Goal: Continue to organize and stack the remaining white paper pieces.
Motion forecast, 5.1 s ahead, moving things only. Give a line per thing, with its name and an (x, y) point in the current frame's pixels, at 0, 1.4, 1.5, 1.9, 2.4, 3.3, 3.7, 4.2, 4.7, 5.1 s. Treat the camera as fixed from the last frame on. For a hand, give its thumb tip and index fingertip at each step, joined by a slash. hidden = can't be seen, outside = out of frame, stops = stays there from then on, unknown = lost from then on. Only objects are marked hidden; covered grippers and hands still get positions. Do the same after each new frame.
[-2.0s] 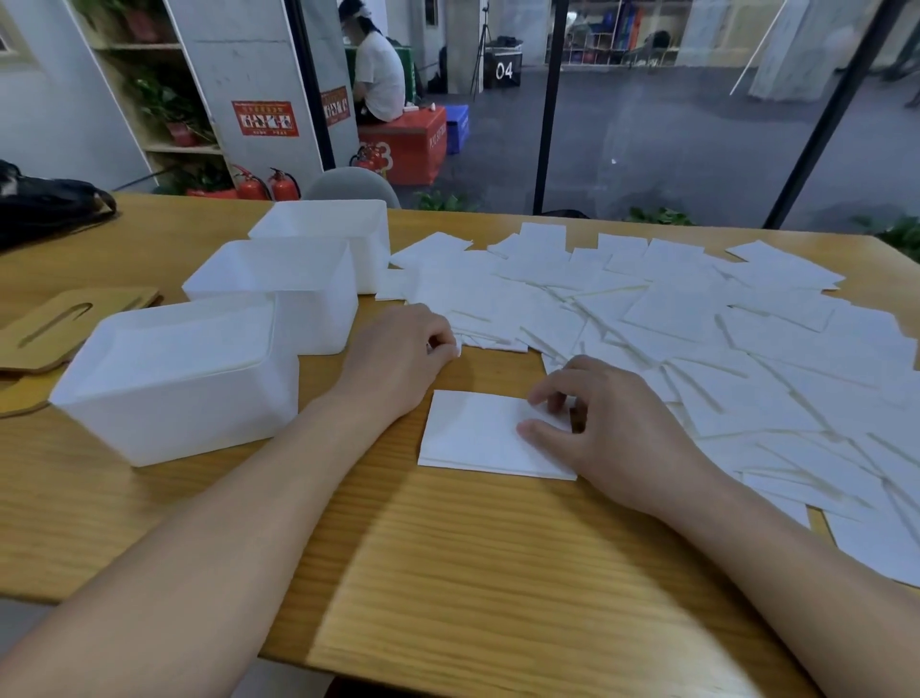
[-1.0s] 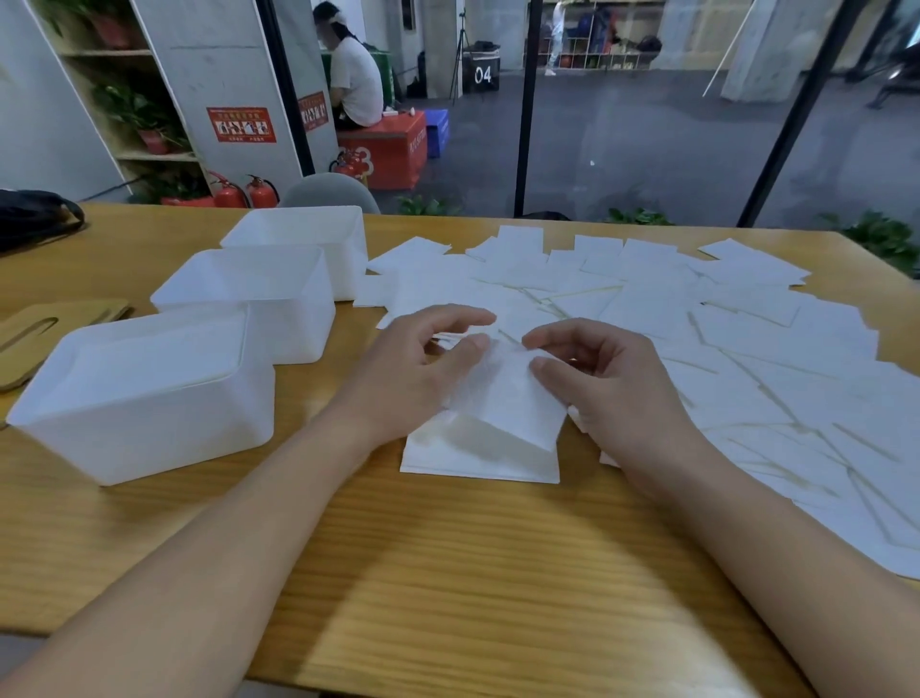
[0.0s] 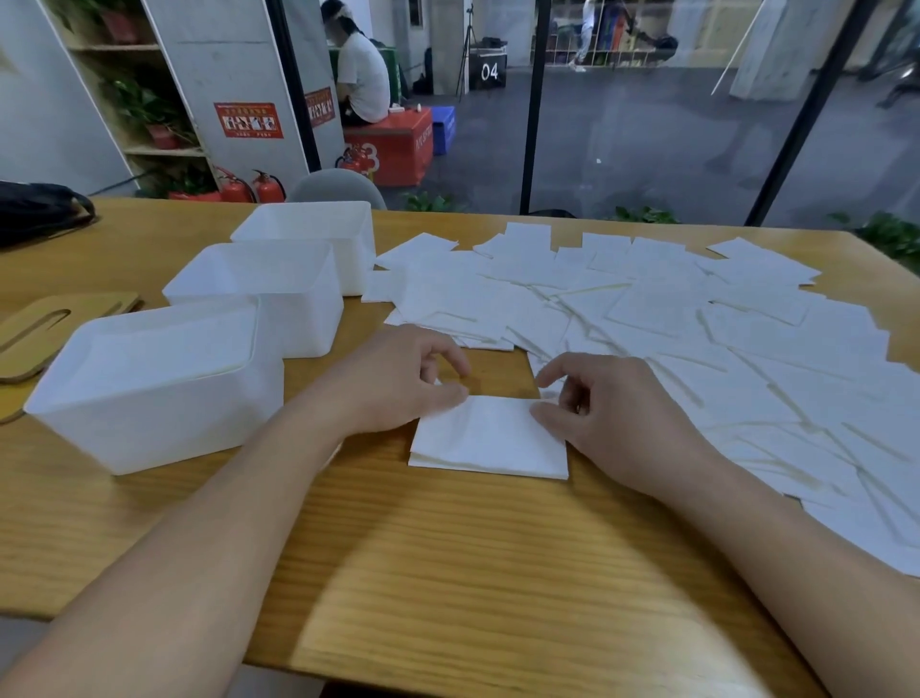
white paper piece: (490, 433) (474, 449) (474, 449) (474, 449) (474, 449) hidden hidden hidden hidden hidden
white paper piece: hidden (491, 358) (491, 360) (534, 376) (506, 390) (463, 461) stops
white paper piece: hidden hidden hidden hidden hidden (487, 357) (502, 352) (513, 383) (531, 398) (515, 387)
left hand: (468, 385)/(468, 372) (487, 347)/(488, 356) (484, 344)/(485, 358) (525, 395)/(525, 405) (491, 342)/(501, 329) (485, 379)/(475, 363) (515, 351)/(502, 359) (545, 402)/(543, 399) (513, 347)/(532, 322) (494, 337)/(503, 334)
right hand: (539, 404)/(540, 391) (513, 423)/(516, 420) (514, 418)/(516, 414) (556, 337)/(555, 330) (550, 366)/(537, 347) (520, 425)/(514, 424) (517, 419)/(517, 417) (539, 352)/(525, 367) (565, 367)/(535, 328) (564, 358)/(548, 331)

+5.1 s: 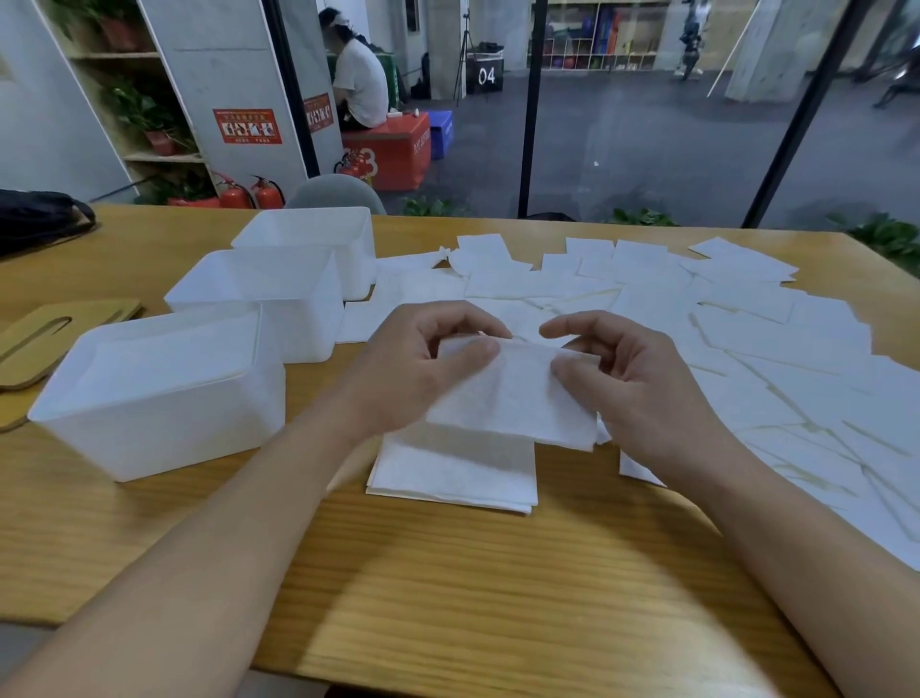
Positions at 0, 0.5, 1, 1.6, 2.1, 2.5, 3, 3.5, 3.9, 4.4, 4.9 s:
white paper piece: (515, 391) (460, 445) (459, 449) (461, 462) (461, 462) (461, 462) hidden hidden hidden hidden hidden
white paper piece: hidden hidden hidden (472, 365) (511, 381) (508, 382) (467, 426) (452, 456) stops
white paper piece: hidden hidden hidden hidden hidden hidden hidden hidden (457, 338) (459, 342) (510, 397)
left hand: (493, 342)/(503, 339) (441, 384)/(444, 382) (430, 386)/(433, 383) (457, 366)/(460, 363) (483, 398)/(487, 402) (477, 359)/(483, 343) (451, 368)/(457, 342) (446, 404)/(451, 392) (450, 357)/(435, 342) (421, 348)/(437, 343) (457, 382)/(481, 378)
right hand: (563, 361)/(546, 335) (522, 407)/(520, 397) (518, 416)/(518, 405) (512, 415)/(518, 417) (550, 333)/(535, 360) (551, 368)/(546, 339) (527, 393)/(517, 373) (509, 437)/(501, 392) (509, 431)/(501, 402) (508, 408)/(506, 393) (546, 377)/(543, 341)

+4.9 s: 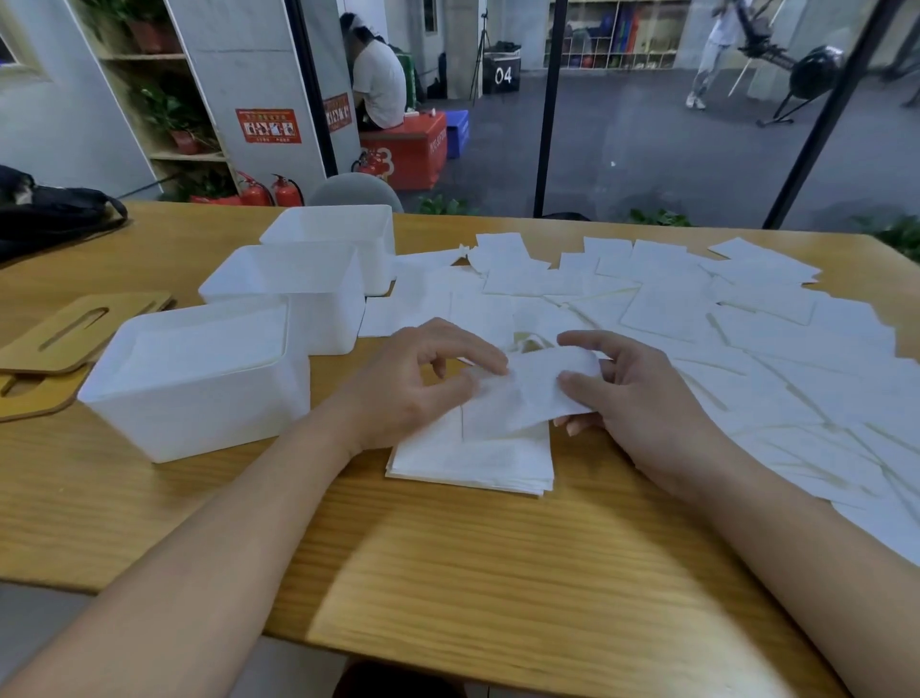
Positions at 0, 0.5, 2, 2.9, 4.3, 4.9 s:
white paper piece: (529, 390) (501, 415) (473, 446) (473, 446) hidden hidden
white paper piece: hidden hidden (499, 349) (523, 386) (477, 446) (477, 446)
white paper piece: hidden hidden hidden hidden (501, 345) (545, 358)
left hand: (478, 375)/(501, 371) (478, 364)/(491, 360) (485, 334)/(493, 339) (493, 342)/(491, 320) (490, 339)/(493, 351) (470, 352)/(485, 353)
right hand: (565, 372)/(562, 337) (549, 371)/(541, 358) (531, 393)/(535, 392) (551, 374)/(549, 349) (528, 402)/(532, 394) (592, 309)/(566, 332)

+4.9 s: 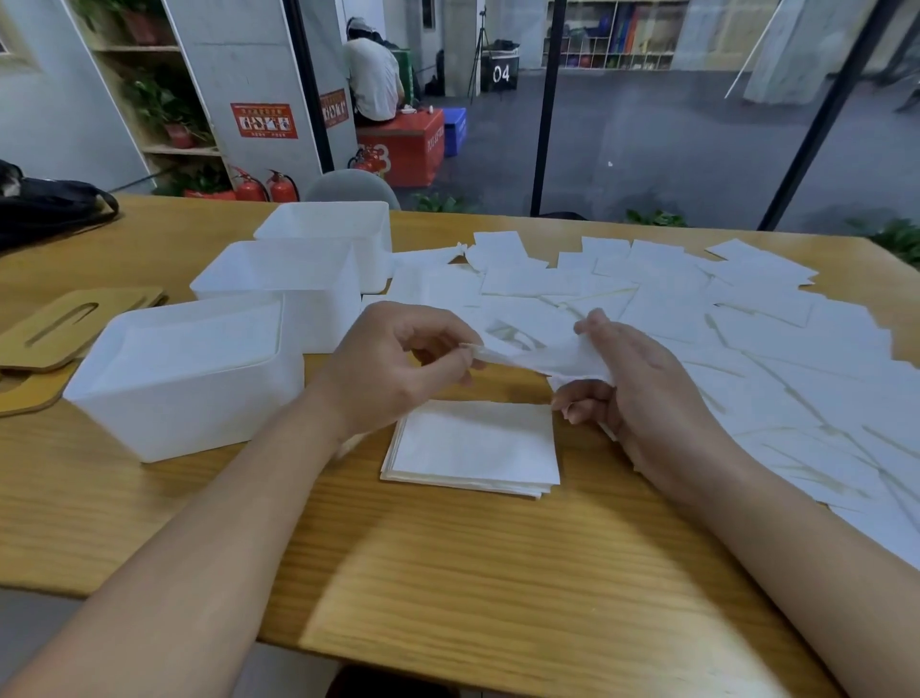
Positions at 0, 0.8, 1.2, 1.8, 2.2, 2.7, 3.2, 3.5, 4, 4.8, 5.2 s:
white paper piece: (543, 358) (504, 394) (474, 434) (473, 435) (473, 435) (473, 435) (473, 435) (473, 435) (473, 435) hidden hidden
white paper piece: hidden hidden hidden hidden hidden (493, 341) (484, 353) (472, 332) (504, 364) (475, 433) (473, 431)
left hand: (467, 352)/(483, 353) (468, 359)/(479, 349) (448, 396)/(468, 378) (495, 342)/(510, 331) (514, 352)/(528, 355) (499, 327)/(508, 330) (453, 345)/(452, 331) (436, 301)/(444, 308) (457, 341)/(471, 300) (448, 369)/(447, 368) (499, 316)/(509, 304)
right hand: (591, 310)/(564, 332) (555, 369)/(540, 354) (528, 409)/(528, 398) (528, 409)/(534, 410) (528, 405)/(533, 410) (532, 403)/(532, 408) (536, 397)/(536, 404) (538, 387)/(538, 393) (556, 343)/(555, 320) (524, 415)/(532, 384) (525, 417)/(529, 397)

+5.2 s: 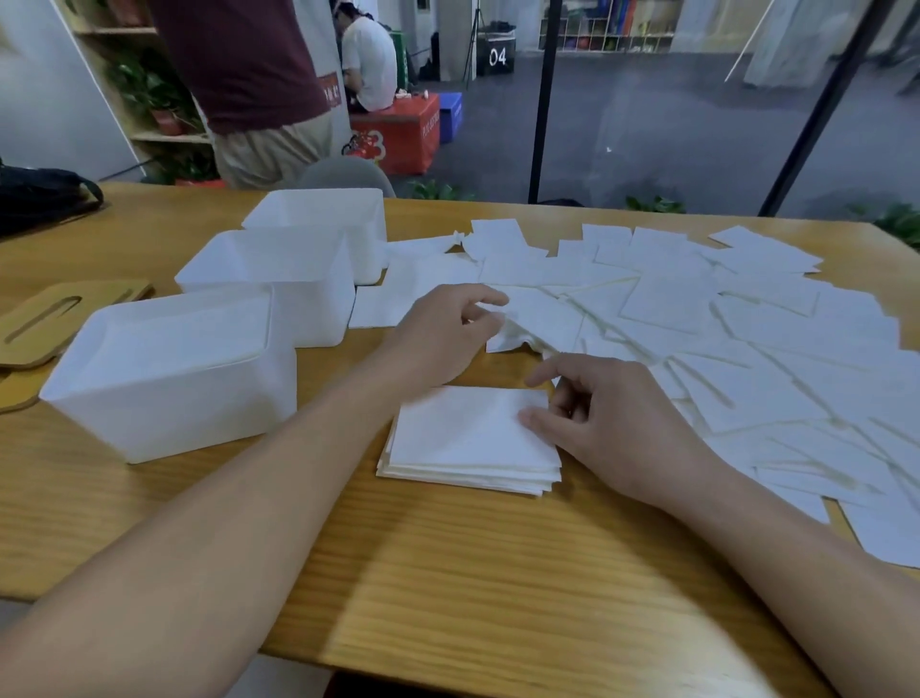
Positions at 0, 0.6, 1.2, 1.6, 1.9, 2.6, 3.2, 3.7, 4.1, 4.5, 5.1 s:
stack of white paper pieces: (470, 442) (470, 442) (470, 442) (470, 442) (470, 442) (470, 442) (475, 444) (497, 384) (509, 418) (502, 433) (495, 428)
white paper piece: (533, 315) (508, 339) (498, 333) (503, 313) (481, 326) (472, 430) hidden hidden hidden hidden hidden
left hand: (497, 307)/(508, 295) (479, 298)/(457, 308) (477, 326)/(473, 263) (470, 313)/(468, 254) (458, 300)/(457, 260) (460, 384)/(469, 349) (467, 449)/(471, 393) (471, 398)/(420, 298) (474, 425)/(416, 313) (471, 450)/(417, 319) (465, 444)/(398, 311)
right hand: (525, 413)/(529, 392) (531, 401)/(532, 391) (542, 379)/(545, 357) (550, 327)/(550, 304) (532, 312)/(532, 290) (519, 383)/(525, 369) (490, 460)/(507, 422) (531, 388)/(544, 355) (549, 416)/(554, 344) (542, 377)/(551, 344) (522, 364)/(542, 338)

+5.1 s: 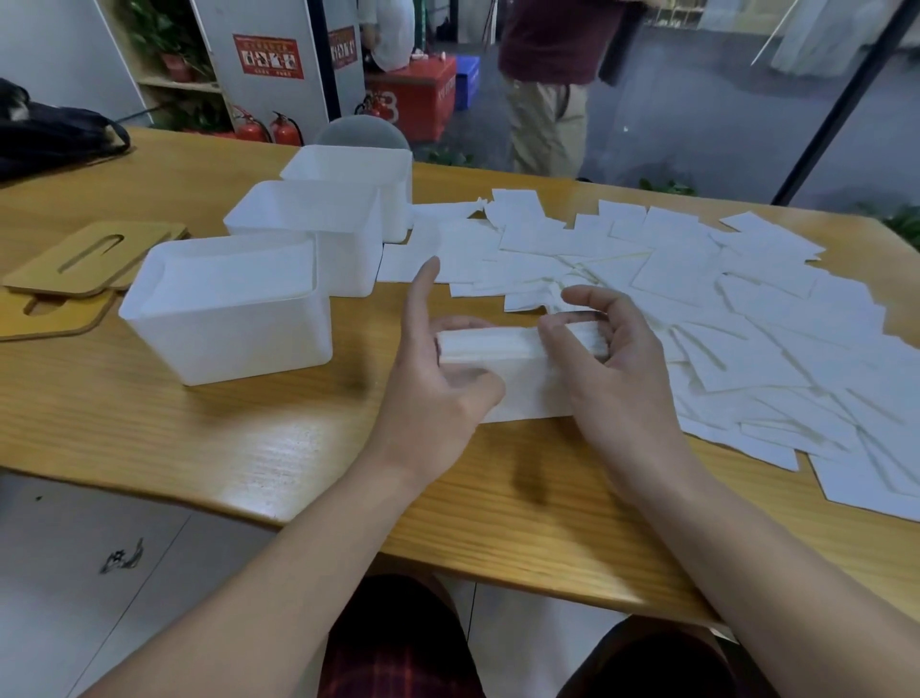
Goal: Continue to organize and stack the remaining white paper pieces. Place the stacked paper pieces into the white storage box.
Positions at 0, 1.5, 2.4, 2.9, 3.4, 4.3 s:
stack of white paper pieces: (517, 371) (405, 361) (255, 267) (261, 274) (284, 272) (221, 274)
left hand: (491, 383)/(441, 261) (314, 347)/(275, 283) (137, 233)/(143, 195) (187, 234)/(192, 236) (231, 271)/(228, 261) (585, 352)/(590, 354)
right hand: (549, 314)/(567, 293) (463, 351)/(493, 314) (274, 261)/(291, 249) (262, 268)/(270, 247) (263, 284)/(276, 247) (629, 377)/(638, 346)

